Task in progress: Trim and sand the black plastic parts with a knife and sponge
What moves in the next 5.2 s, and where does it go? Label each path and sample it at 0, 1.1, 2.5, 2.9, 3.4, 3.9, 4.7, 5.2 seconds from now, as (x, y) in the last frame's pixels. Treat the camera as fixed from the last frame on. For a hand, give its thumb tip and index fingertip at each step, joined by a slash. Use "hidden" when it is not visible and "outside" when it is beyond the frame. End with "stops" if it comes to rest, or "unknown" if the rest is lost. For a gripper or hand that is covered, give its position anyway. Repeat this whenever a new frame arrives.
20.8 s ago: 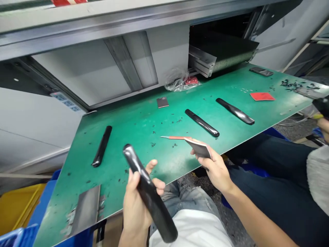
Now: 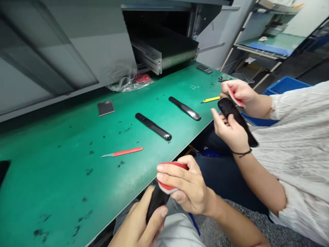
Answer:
long glossy black plastic part: (156, 206) (148, 199) hidden hidden (157, 204) (147, 197) (84, 202) (82, 204)
red and gray sanding sponge: (172, 177) (164, 175) (171, 179) (162, 177) (163, 173) (160, 175) (135, 212) (131, 207)
left hand: (167, 205)/(166, 206) (152, 200)/(160, 198) unknown
right hand: (174, 197)/(158, 179) (165, 173)/(164, 158) (157, 197)/(162, 166) (156, 190)/(160, 165) (156, 182)/(159, 159) (159, 170)/(155, 158) (147, 187)/(127, 179) (139, 179)/(123, 178)

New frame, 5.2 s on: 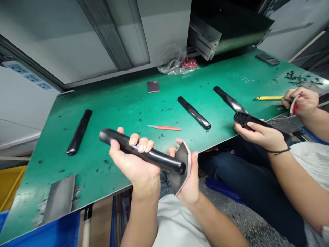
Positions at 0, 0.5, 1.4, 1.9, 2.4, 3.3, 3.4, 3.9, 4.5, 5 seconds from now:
long glossy black plastic part: (142, 152) (147, 151) (162, 165) (177, 165) (171, 189) (158, 186) (157, 183) (148, 154) (162, 178) (151, 180)
red and gray sanding sponge: (180, 169) (178, 174) (185, 193) (178, 203) (191, 121) (170, 150) (167, 163) (172, 205) (183, 128) (183, 128)
left hand: (114, 139)/(121, 130) (121, 128)/(134, 118) (163, 132)/(166, 128) (185, 144)/(180, 131) (182, 167)/(188, 152) (158, 144)/(168, 149) (157, 143)/(167, 143) (141, 122)/(150, 120) (160, 144)/(164, 132) (156, 180)/(146, 158)
right hand: (192, 149)/(173, 144) (175, 156)/(171, 150) (184, 202)/(192, 170) (170, 210)/(172, 184) (185, 123)/(191, 118) (162, 149)/(168, 135) (159, 159)/(165, 144) (167, 211)/(173, 199) (178, 151)/(169, 148) (173, 160)/(170, 166)

